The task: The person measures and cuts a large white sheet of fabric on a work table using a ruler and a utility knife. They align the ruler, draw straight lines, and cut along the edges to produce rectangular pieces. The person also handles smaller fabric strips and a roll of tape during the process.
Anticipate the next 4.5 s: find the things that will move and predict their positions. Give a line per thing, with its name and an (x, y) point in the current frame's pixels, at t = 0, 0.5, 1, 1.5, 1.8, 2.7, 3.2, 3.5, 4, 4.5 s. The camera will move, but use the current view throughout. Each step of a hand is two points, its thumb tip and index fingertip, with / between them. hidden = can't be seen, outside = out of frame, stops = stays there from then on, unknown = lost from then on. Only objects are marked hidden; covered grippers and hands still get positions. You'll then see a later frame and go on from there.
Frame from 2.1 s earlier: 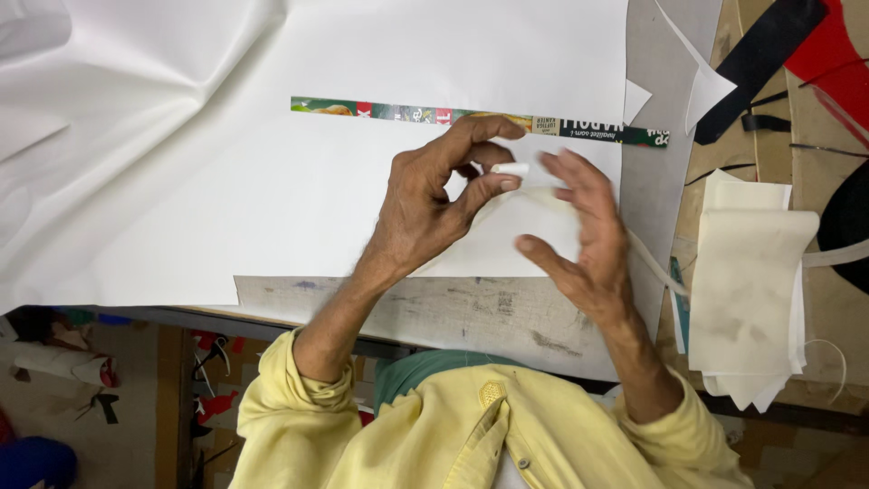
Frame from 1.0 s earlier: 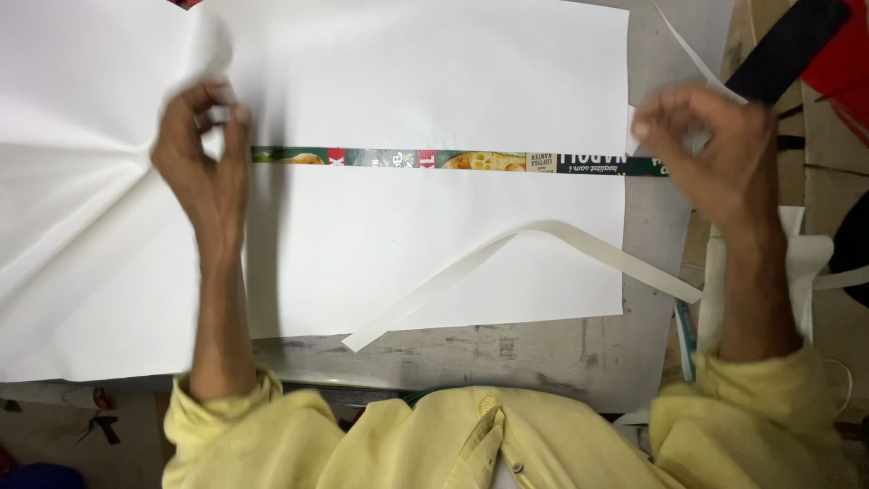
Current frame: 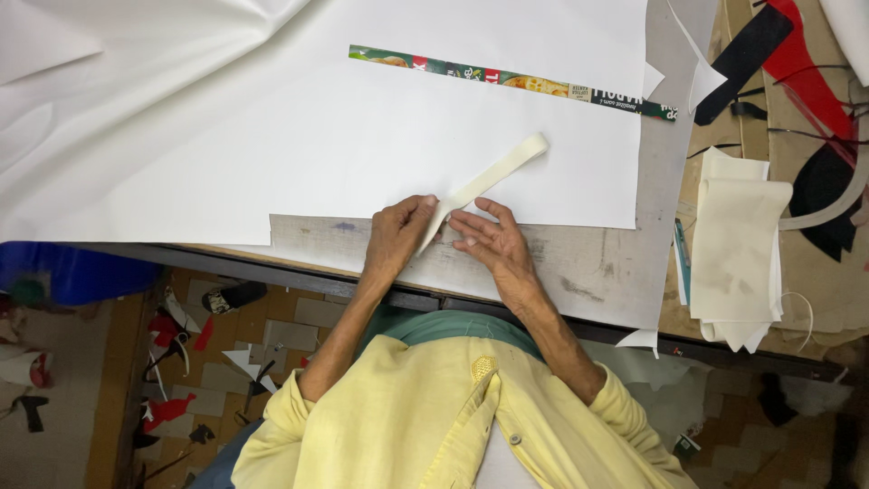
green printed ruler strip: (516, 82) (516, 82) (516, 82) (516, 82) (525, 85) (644, 70) (712, 11) stops
long cream fabric strip: (492, 177) (489, 184) (550, 312) (730, 274) (724, 264) stops
pointed white fabric scrap: (653, 77) (653, 77) (653, 77) (653, 77) (653, 77) (653, 77) (653, 77) (653, 77) (688, 84) (530, 261)
left hand: (431, 209)/(434, 208) (425, 210)/(427, 201) (512, 295)/(525, 282) (720, 215)/(761, 190) (516, 91)/(525, 75) (630, 134)/(628, 79) (538, 179)/(548, 155) (416, 211)/(407, 190) (408, 210)/(393, 184) (518, 267)/(517, 231)
right hand: (473, 237)/(483, 202) (526, 149)/(551, 131) (593, 332)/(602, 322) (724, 338)/(759, 346) (738, 366)/(759, 368) (608, 215)/(628, 185) (696, 108)/(705, 97) (693, 125)/(719, 100) (685, 100)/(691, 92) (555, 251)/(533, 239)

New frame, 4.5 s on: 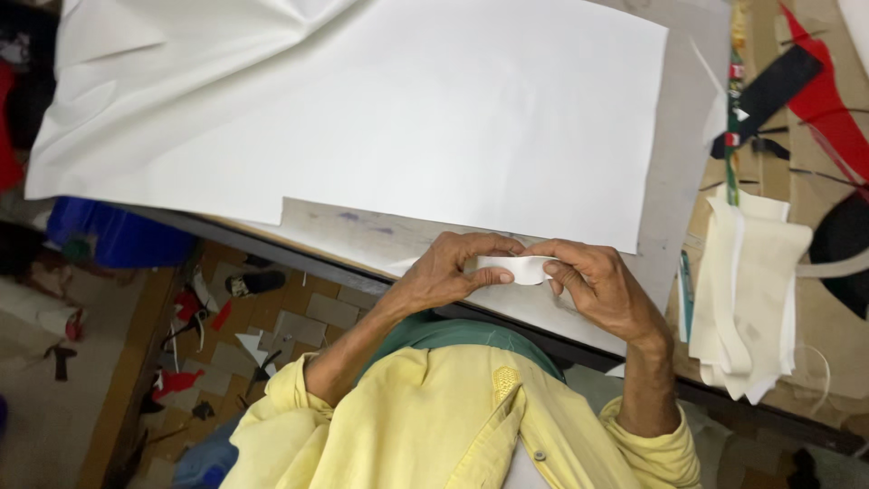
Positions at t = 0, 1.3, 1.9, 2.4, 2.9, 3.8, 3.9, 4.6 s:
pointed white fabric scrap: (516, 269) outside outside (8, 44) hidden hidden hidden hidden
left hand: (506, 275)/(511, 241) outside outside (4, 58)/(1, 42) (153, 92)/(117, 56) unknown
right hand: (546, 265)/(526, 251) (418, 29)/(429, 6) outside unknown

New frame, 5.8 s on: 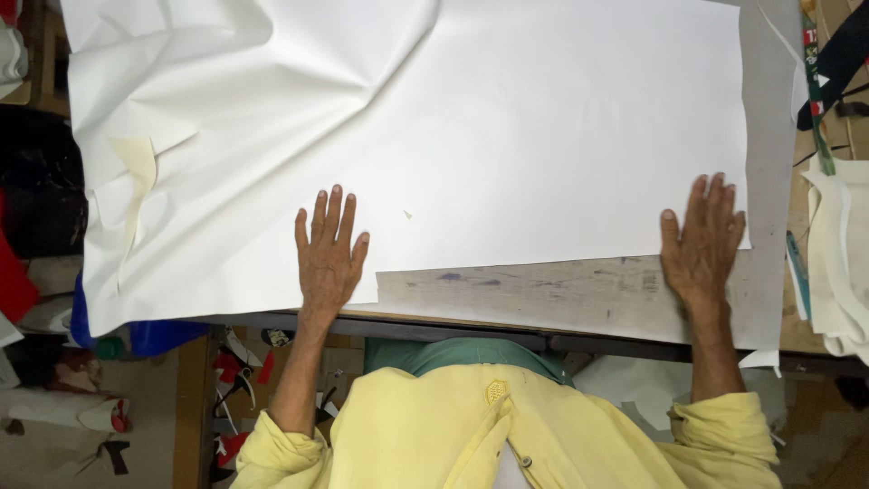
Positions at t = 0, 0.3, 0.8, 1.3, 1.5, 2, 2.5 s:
large white fabric sheet: (401, 136) (398, 133) (400, 136) (340, 189) (349, 195) (358, 209) (348, 187)
left hand: (367, 234)/(350, 197) (348, 200)/(336, 181) (257, 10)/outside (290, 165)/(275, 168) (269, 61)/(257, 63) (264, 13)/outside outside
right hand: (657, 209)/(697, 173) (681, 207)/(726, 173) (683, 210)/(727, 178) (514, 101)/(523, 92) (383, 61)/(387, 43) (582, 188)/(593, 166) (587, 130)/(604, 107)

